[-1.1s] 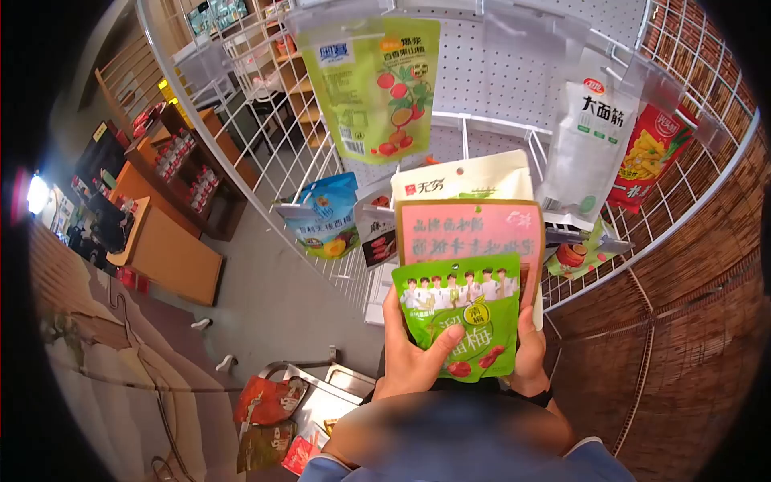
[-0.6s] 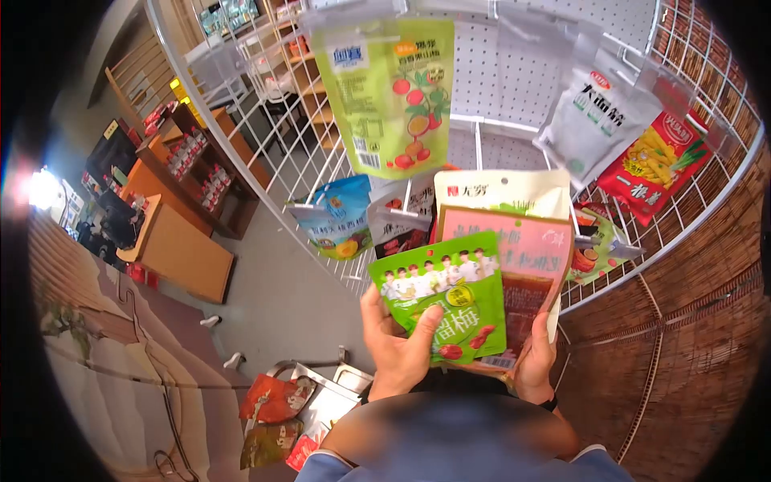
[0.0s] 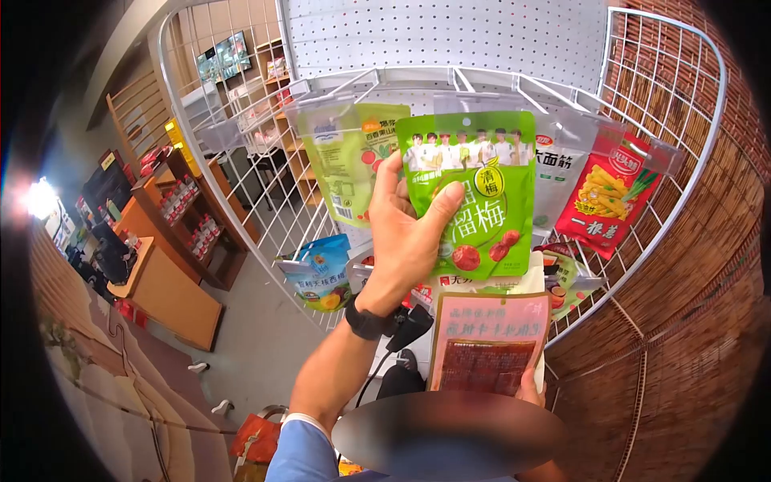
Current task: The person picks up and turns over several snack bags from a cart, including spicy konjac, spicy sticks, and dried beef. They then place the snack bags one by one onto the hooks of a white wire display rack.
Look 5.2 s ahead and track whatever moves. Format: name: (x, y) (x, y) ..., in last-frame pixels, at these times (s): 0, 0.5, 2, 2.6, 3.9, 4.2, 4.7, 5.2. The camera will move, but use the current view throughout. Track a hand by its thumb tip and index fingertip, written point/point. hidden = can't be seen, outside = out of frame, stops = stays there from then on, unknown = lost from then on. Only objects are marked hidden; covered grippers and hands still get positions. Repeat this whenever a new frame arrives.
green plum snack pouch: (470, 195) (467, 173) (467, 166) stops
pink and brown spicy snack bag: (488, 349) (475, 350) (359, 229) (351, 212) (348, 202) (353, 193) (356, 186) (356, 186)
cream and green 365 snack bag: (492, 284) (472, 285) (490, 326) (480, 328) (472, 332) (474, 335) (456, 340) (449, 303)
small white spicy sticks bag: hidden hidden (460, 401) (461, 404) (457, 408) (455, 410) (512, 328) (475, 386)
left hand: (460, 186)/(426, 148) (448, 188)/(416, 158) (325, 259)/(326, 263) (318, 227)/(319, 232) (318, 215)/(317, 221) (325, 218)/(308, 211) (432, 374)/(425, 352) (430, 325)/(428, 305)
right hand: (531, 367)/(524, 342) (518, 367)/(511, 339) (528, 359)/(514, 340) (524, 360)/(509, 344) (517, 364)/(502, 345) (518, 366)/(503, 348) (506, 362)/(493, 345) (532, 367)/(493, 356)

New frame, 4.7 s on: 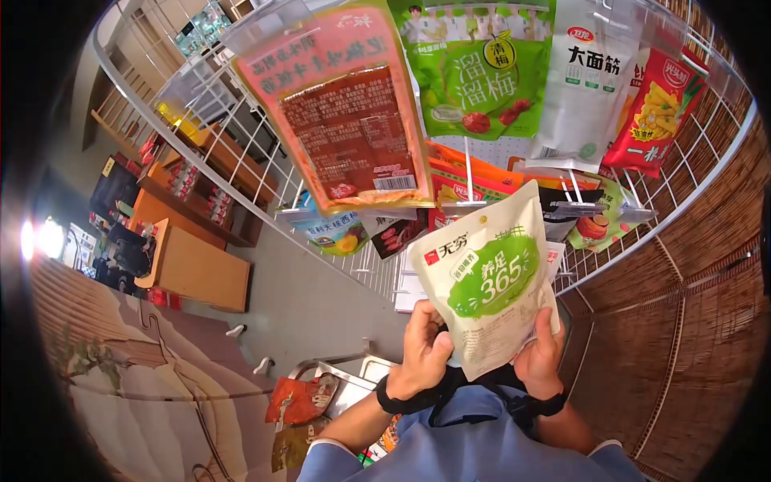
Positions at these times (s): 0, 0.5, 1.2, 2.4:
cream and green 365 snack bag: (488, 284) (476, 244) (483, 100) (480, 99)
small white spicy sticks bag: (553, 268) (510, 339) (516, 311) (609, 199)
left hand: (459, 333)/(452, 302) (453, 273)/(450, 247) (442, 121)/(442, 104) (444, 115)/(442, 103)
right hand: (546, 310)/(531, 287) (575, 317)/(530, 301) (577, 320)/(539, 310) (630, 234)/(633, 209)

